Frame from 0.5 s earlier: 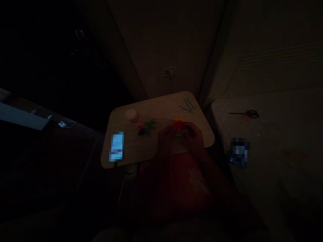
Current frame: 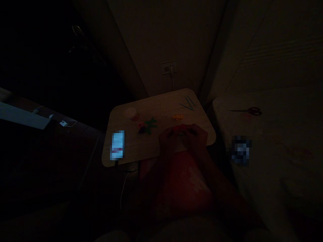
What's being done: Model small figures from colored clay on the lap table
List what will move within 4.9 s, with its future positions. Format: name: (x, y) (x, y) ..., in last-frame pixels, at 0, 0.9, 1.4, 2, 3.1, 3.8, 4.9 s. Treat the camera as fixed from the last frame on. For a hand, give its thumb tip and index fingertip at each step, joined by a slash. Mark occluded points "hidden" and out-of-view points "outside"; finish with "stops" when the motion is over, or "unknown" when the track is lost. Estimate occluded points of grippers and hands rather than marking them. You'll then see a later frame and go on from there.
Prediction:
red clay piece: (179, 128) (178, 127) (173, 128) (172, 128) (175, 134) (174, 138) (173, 137)
left hand: (180, 129)/(179, 129) (178, 131)/(179, 132) (175, 130)/(173, 131) (176, 130)/(175, 131) (176, 134)/(175, 139) (171, 132)/(171, 140) (177, 139)/(175, 144)
right hand: (182, 129)/(182, 129) (183, 130)/(177, 126) (178, 135)/(171, 124) (176, 137)/(172, 127) (174, 138)/(175, 141) (173, 139)/(177, 147) (173, 138)/(175, 143)

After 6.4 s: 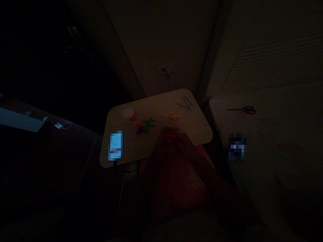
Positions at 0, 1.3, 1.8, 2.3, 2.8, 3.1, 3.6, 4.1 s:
left hand: (172, 141)/(178, 131) (178, 145)/(175, 125) (172, 142)/(179, 136) (171, 135)/(175, 136) (177, 142)/(180, 130) (176, 140)/(176, 129) (178, 142)/(180, 131) (173, 137)/(175, 131)
right hand: (171, 138)/(171, 144) (171, 138)/(171, 140) (170, 141)/(171, 146) (178, 133)/(173, 145) (173, 134)/(174, 142) (173, 133)/(173, 139) (176, 134)/(175, 142) (177, 131)/(174, 141)

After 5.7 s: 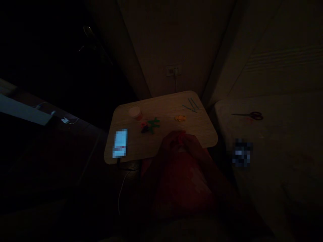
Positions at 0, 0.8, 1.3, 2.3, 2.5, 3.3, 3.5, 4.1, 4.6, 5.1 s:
red clay piece: (181, 138) (177, 139) (179, 135) (174, 137) (175, 136) (175, 136) (176, 136) stops
left hand: (185, 144)/(185, 133) (178, 139)/(179, 138) (181, 142)/(182, 131) (178, 139)/(179, 137) (180, 139)/(181, 134) (175, 136)/(179, 134) (177, 137)/(181, 132) (175, 137)/(182, 132) (179, 140)/(178, 134) (180, 142)/(182, 135)
right hand: (181, 137)/(179, 143) (177, 137)/(173, 143) (177, 137)/(175, 137) (179, 137)/(173, 142) (179, 136)/(173, 139) (177, 133)/(174, 142) (176, 134)/(174, 140) (178, 137)/(177, 146) (177, 136)/(174, 139) (177, 138)/(177, 140)

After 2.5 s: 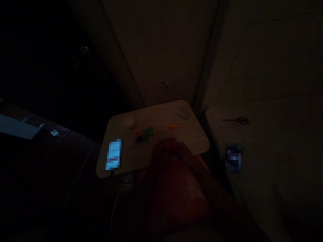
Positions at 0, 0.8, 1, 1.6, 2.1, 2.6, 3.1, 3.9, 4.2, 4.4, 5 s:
right hand: (173, 144)/(168, 147) (171, 141)/(169, 150) (170, 142)/(169, 148) (172, 145)/(172, 154) (171, 144)/(169, 147) (171, 146)/(171, 148) (170, 146)/(167, 145) (174, 142)/(171, 145) (172, 147)/(172, 149) (171, 148)/(171, 150) (170, 146)/(167, 150)

